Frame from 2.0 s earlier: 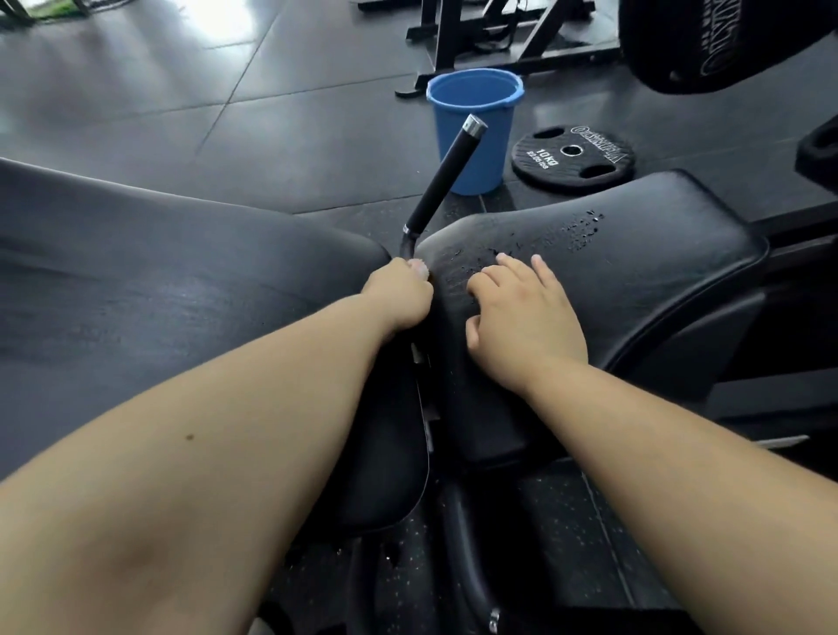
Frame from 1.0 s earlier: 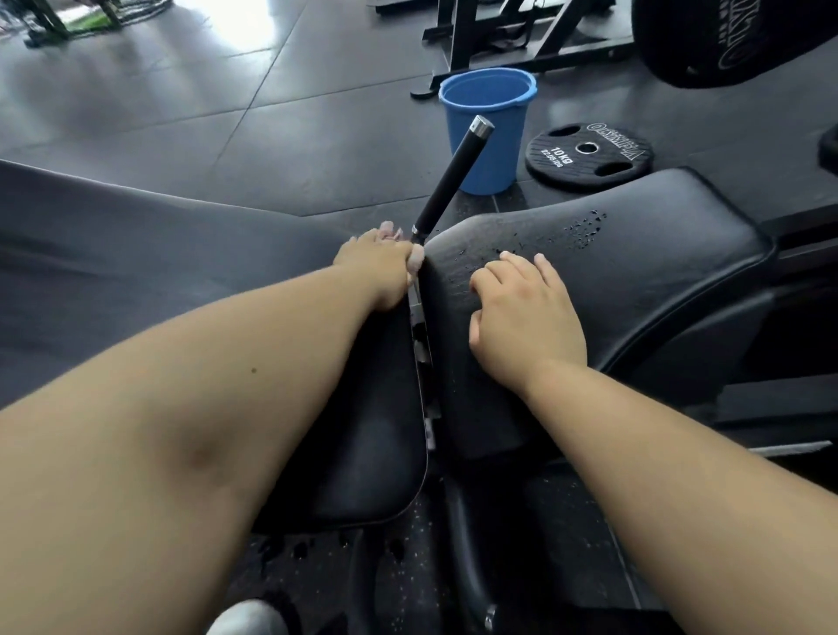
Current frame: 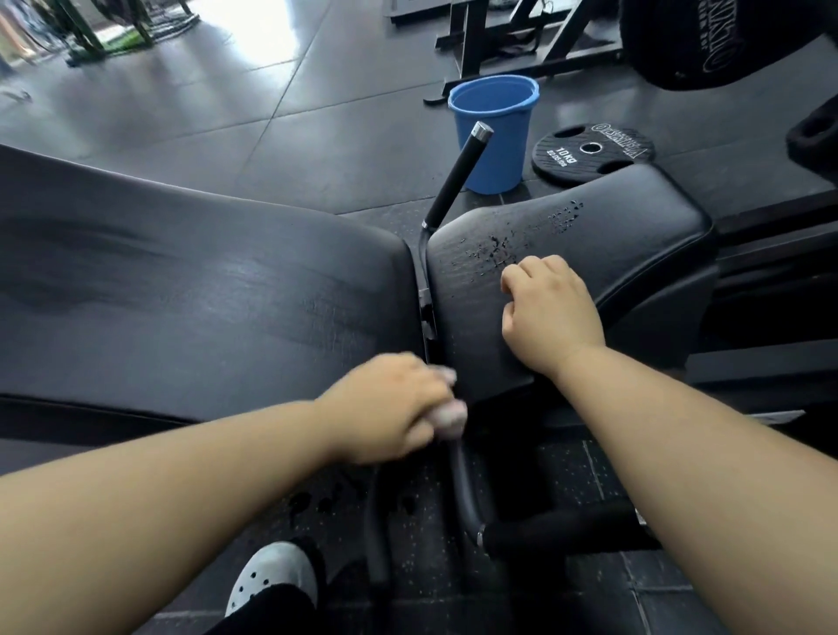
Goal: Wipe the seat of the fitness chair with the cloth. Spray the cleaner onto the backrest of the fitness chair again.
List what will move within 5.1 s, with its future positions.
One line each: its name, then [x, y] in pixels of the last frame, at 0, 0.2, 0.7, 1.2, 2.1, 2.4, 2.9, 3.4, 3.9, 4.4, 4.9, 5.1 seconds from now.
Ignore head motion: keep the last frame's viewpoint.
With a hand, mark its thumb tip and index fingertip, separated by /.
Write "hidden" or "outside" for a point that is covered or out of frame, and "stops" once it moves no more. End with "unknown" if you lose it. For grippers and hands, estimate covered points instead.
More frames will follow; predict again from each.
pink and white cloth: [446, 410] [443, 326] [453, 397] [447, 402] [475, 563] [457, 554] [340, 329] [389, 318] [379, 315] [432, 432] [485, 561] [484, 554]
green spray bottle: hidden outside outside outside outside outside [469, 562] [487, 485] [493, 467] [497, 618] outside outside
left hand: [449, 414]/[443, 421] [438, 346]/[443, 324] [448, 408]/[447, 395] [452, 407]/[447, 402] [460, 576]/[477, 559] [444, 566]/[454, 548] [321, 344]/[359, 324] [386, 300]/[385, 328] [381, 298]/[372, 331] [422, 438]/[446, 428] [470, 574]/[495, 548] [470, 563]/[498, 540]
right hand: [517, 301]/[512, 291] [518, 303]/[514, 293] [518, 299]/[509, 289] [513, 352]/[500, 344] outside outside [428, 494]/[495, 474] [451, 374]/[463, 380] [467, 358]/[472, 378] [444, 532]/[424, 543] outside outside

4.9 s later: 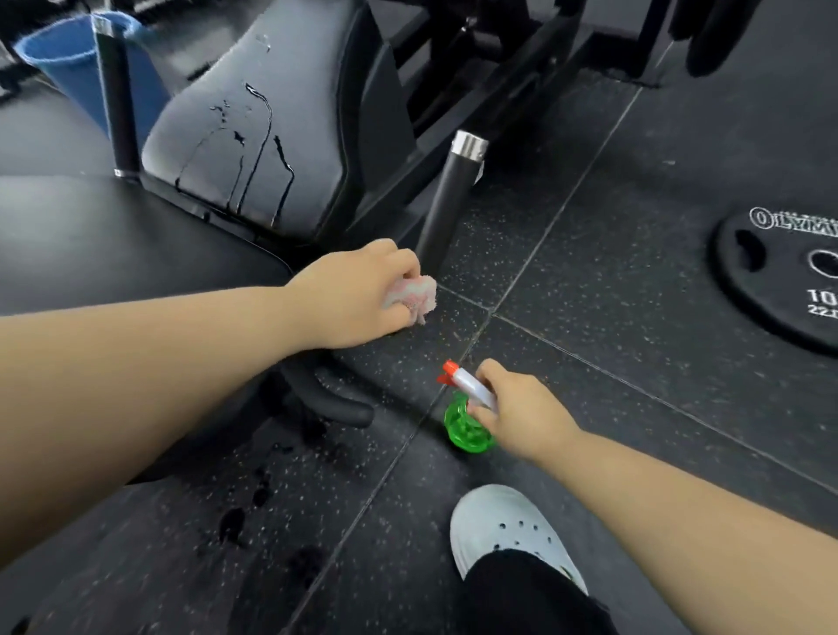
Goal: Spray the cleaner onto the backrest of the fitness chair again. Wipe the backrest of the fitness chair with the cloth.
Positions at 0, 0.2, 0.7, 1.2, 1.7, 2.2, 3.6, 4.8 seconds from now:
pink and white cloth: [414, 297] [410, 273] [298, 122] [288, 165] [291, 184] [278, 152] [260, 105] outside
left hand: [413, 312]/[413, 287] [407, 277]/[410, 263] [172, 192]/[207, 188] [165, 210]/[190, 171] [199, 220]/[231, 158] [208, 213]/[200, 162] [160, 177]/[191, 159] [243, 159]/[219, 119]
right hand: [472, 402]/[484, 390] [472, 365]/[483, 323] [301, 153]/[291, 151] [301, 219]/[265, 212] [303, 237]/[277, 229] [297, 168]/[292, 165] [275, 128]/[264, 148] outside

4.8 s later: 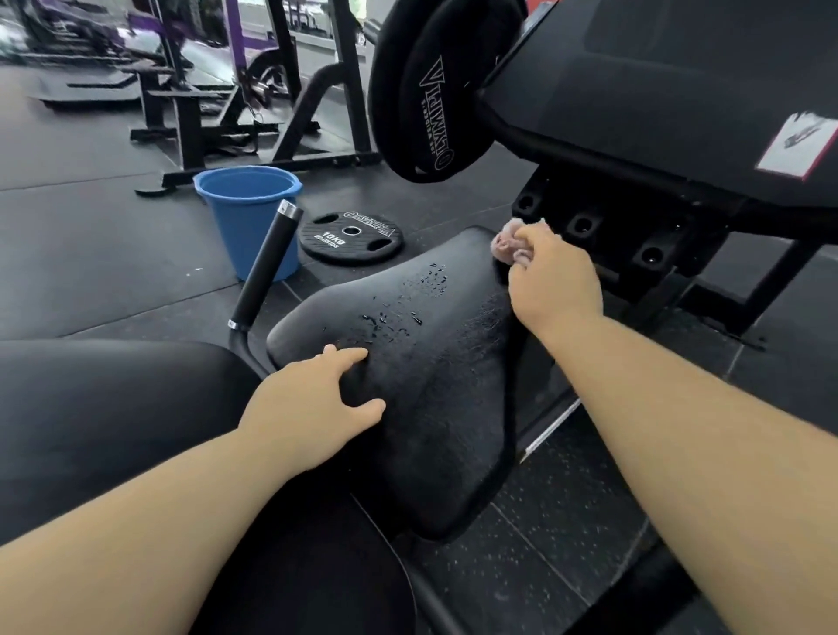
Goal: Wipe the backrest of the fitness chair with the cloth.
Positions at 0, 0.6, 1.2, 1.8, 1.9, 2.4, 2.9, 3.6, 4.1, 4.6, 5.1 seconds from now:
pink and white cloth: [513, 244] [418, 331] [396, 387] [323, 315] [319, 304] [298, 312] [345, 298] [439, 349] [409, 345] [452, 367] [485, 335]
left hand: [386, 395]/[371, 336] [326, 342]/[347, 336] [391, 419]/[399, 382] [325, 321]/[318, 308] [322, 314]/[316, 300] [274, 331]/[278, 294] [345, 309]/[344, 297] [399, 357]/[450, 333] [383, 348]/[421, 322] [418, 385]/[464, 364] [455, 355]/[498, 335]
right hand: [535, 260]/[516, 245] [430, 365]/[399, 353] [457, 327]/[478, 298] [464, 329]/[477, 302] [462, 325]/[474, 300] [476, 322]/[469, 301] [519, 340]/[539, 292] [519, 343]/[539, 297] [516, 340]/[537, 293] [524, 340]/[535, 295] [535, 335]/[536, 293]

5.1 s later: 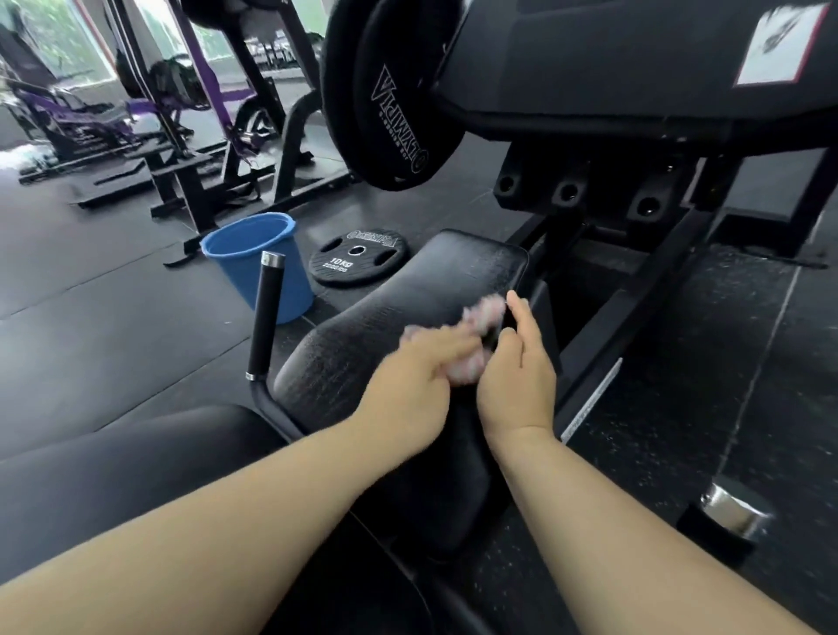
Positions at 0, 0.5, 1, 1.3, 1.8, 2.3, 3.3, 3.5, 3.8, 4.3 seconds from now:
pink and white cloth: [465, 340] [440, 274] [459, 230] [452, 246] [449, 308] [420, 446] [445, 452] [472, 403] [454, 495] [501, 400]
left hand: [438, 367]/[479, 336] [425, 294]/[454, 266] [456, 234]/[476, 209] [425, 270]/[458, 235] [430, 335]/[477, 290] [392, 461]/[375, 405] [346, 437]/[364, 386] [343, 436]/[363, 390] [342, 434]/[367, 389] [319, 439]/[364, 393]
right hand: [513, 329]/[508, 285] [509, 323]/[511, 281] [513, 302]/[526, 263] [513, 299]/[526, 259] [516, 297]/[529, 260] [466, 383]/[447, 358] [444, 499]/[440, 470] [486, 437]/[461, 414] [491, 562]/[455, 527] [519, 428]/[465, 413]

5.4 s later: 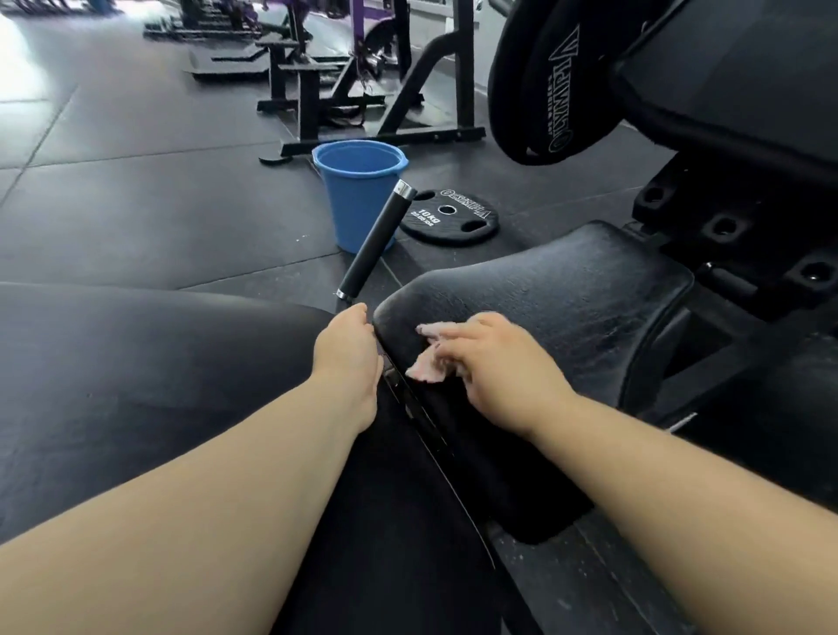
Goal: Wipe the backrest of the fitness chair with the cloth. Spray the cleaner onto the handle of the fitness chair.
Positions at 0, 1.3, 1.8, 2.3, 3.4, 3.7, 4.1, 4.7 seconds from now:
pink and white cloth: [437, 356] [437, 339] [422, 297] [661, 261] outside outside outside outside
left hand: [368, 319]/[366, 321] [443, 334]/[454, 308] [421, 319]/[410, 284] [631, 265]/[655, 247] outside/[633, 585] outside outside outside
right hand: [470, 370]/[434, 369] [527, 293]/[504, 255] [603, 311]/[590, 277] [669, 368]/[641, 344] [671, 428]/[626, 426] outside outside outside

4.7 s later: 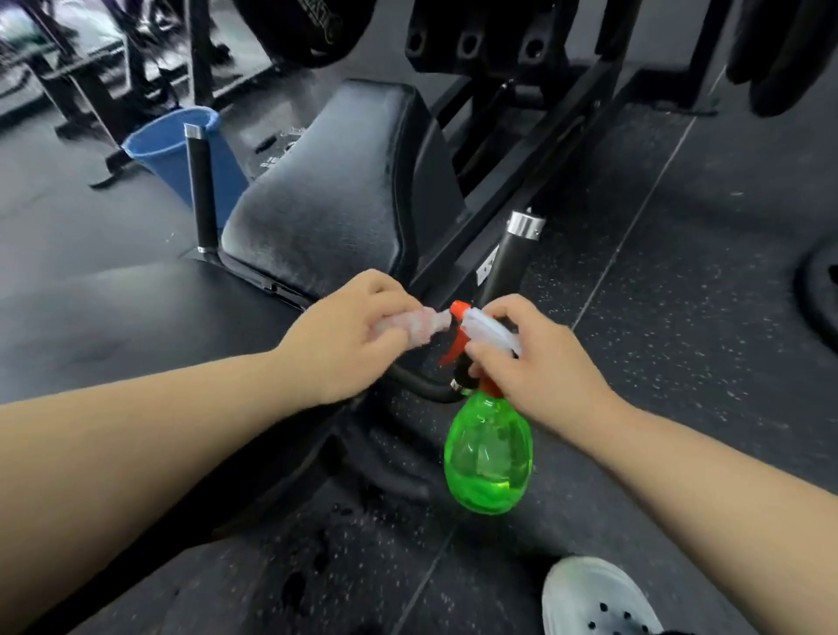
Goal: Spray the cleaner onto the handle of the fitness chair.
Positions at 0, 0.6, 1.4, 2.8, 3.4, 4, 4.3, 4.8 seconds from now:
pink and white cloth: [411, 325] [384, 322] [327, 314] [284, 254] [250, 231] [249, 270] [471, 253] [571, 318]
green spray bottle: [488, 435] [415, 385] [449, 428] [412, 288] [403, 221] [382, 251] [613, 274] [661, 388]
left hand: [423, 327]/[434, 333] [429, 339]/[420, 333] [347, 295]/[353, 293] [309, 218]/[312, 229] [265, 201]/[272, 205] [273, 220]/[283, 251] [497, 232]/[490, 238] [578, 327]/[590, 277]
right hand: [466, 339]/[473, 329] [387, 328]/[375, 289] [401, 328]/[395, 335] [394, 166]/[397, 187] [332, 130]/[326, 136] [302, 169]/[306, 184] [494, 161]/[458, 156] [655, 343]/[657, 339]

